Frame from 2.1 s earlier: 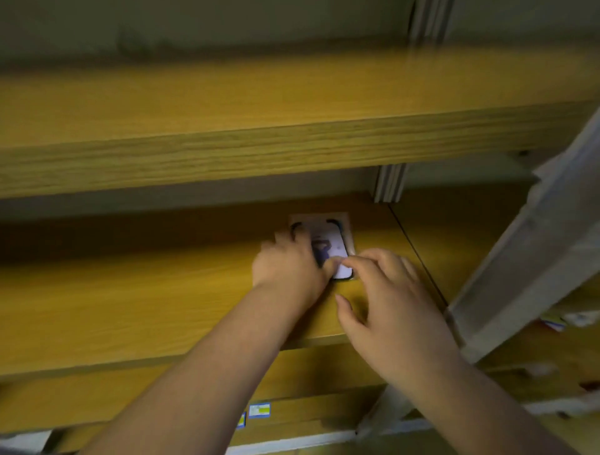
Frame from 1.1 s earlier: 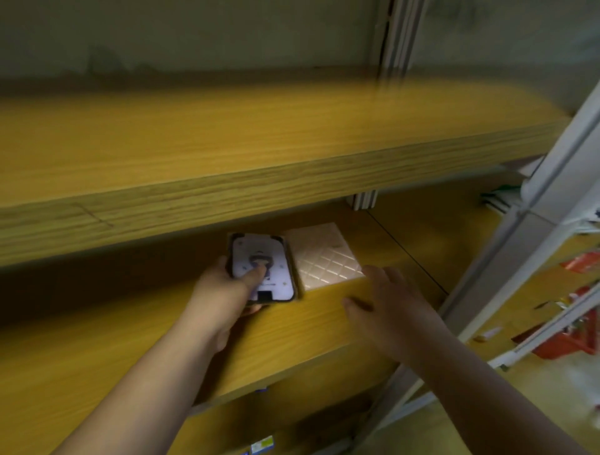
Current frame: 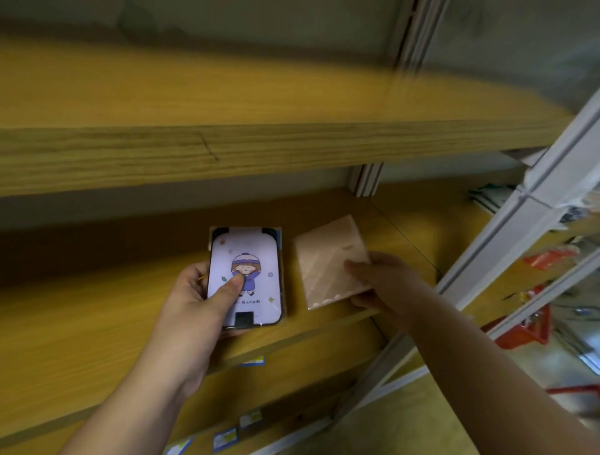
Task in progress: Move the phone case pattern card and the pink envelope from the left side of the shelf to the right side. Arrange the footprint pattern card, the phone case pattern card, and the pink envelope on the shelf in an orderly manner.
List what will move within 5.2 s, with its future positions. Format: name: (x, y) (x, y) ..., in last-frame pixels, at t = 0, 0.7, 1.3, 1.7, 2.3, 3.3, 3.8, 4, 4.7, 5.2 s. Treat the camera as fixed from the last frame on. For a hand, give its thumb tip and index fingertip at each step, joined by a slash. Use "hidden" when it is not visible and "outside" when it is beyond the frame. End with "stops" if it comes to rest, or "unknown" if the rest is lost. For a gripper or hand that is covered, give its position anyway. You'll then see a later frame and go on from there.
lavender cartoon phone case pattern card: (246, 277) (373, 340) outside outside (582, 211) (552, 194) (558, 193) (564, 192) stops
pink quilted envelope: (333, 262) (477, 321) outside outside outside outside (579, 193) (590, 191) stops
stack of footprint pattern cards: (495, 199) (495, 199) (495, 199) (495, 199) (495, 199) (495, 199) (495, 199) (495, 199) (495, 199) (510, 212)
left hand: (240, 278)/(235, 266) (399, 349)/(389, 331) outside outside (595, 212)/(590, 200) (580, 196)/(564, 185) (586, 201)/(575, 188) (592, 202)/(583, 186) (562, 211)/(541, 196) (536, 206)/(510, 202)
right hand: (347, 262)/(348, 257) (547, 336)/(555, 339) outside outside outside outside outside outside outside/(589, 188) (543, 207)/(528, 192)

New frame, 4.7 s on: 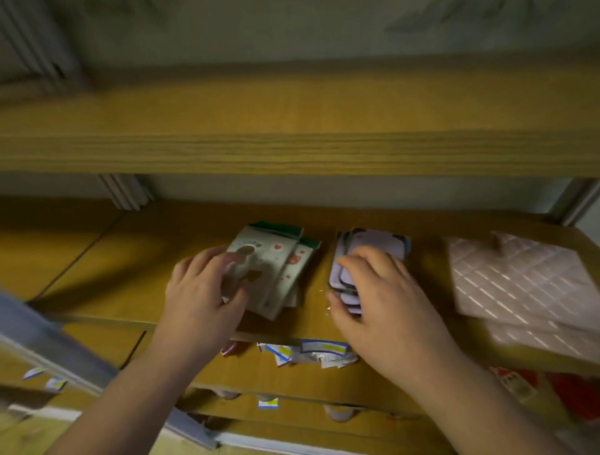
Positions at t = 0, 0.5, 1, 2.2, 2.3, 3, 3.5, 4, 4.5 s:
stack of footprint pattern cards: (264, 266) (257, 267) (254, 267) (217, 249) (213, 251) (215, 256) (232, 250) (229, 253) (209, 257)
left hand: (246, 283)/(240, 252) (225, 264)/(229, 252) (218, 250)/(228, 251) (175, 251)/(178, 215) (161, 246)/(168, 218) (118, 220)/(153, 231) (195, 260)/(185, 225) (203, 252)/(192, 261) (263, 242)/(251, 221)
right hand: (329, 293)/(334, 259) (244, 270)/(280, 244) (246, 277)/(270, 251) (203, 267)/(211, 229) (200, 271)/(213, 232) (199, 273)/(233, 225) (198, 267)/(224, 235) (211, 255)/(217, 264) (320, 238)/(348, 239)

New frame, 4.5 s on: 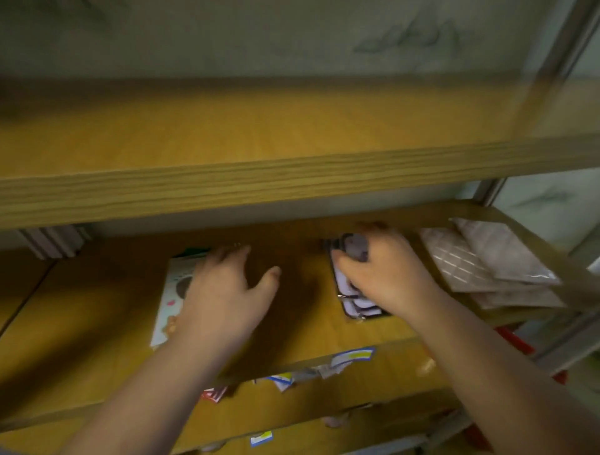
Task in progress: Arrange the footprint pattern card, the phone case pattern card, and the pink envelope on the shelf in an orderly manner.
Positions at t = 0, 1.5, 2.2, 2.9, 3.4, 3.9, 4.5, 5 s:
lavender cartoon phone case pattern card: (364, 258) (375, 269) (354, 268) (360, 269) stops
pink quilted envelope: (503, 250) (503, 250) (503, 250) (484, 251) (483, 254) (505, 234) (490, 243) (470, 248)
stack of phone case pattern cards: (361, 277) (368, 255) (353, 279) stops
stack of pink quilted envelopes: (483, 266) (483, 266) (483, 266) (478, 265) (483, 265) (502, 228) (488, 240) (470, 253)
left hand: (278, 264)/(248, 245) (377, 288)/(351, 246) (365, 256)/(323, 239) (504, 262)/(496, 264) (514, 249)/(494, 253) (530, 243)/(499, 210) (525, 246)/(489, 229) (486, 238)/(447, 255)
right hand: (332, 249)/(349, 246) (373, 275)/(383, 240) (394, 246)/(401, 250) (512, 256)/(507, 264) (524, 265)/(517, 259) (555, 228)/(542, 203) (527, 240)/(523, 220) (495, 235)/(507, 245)

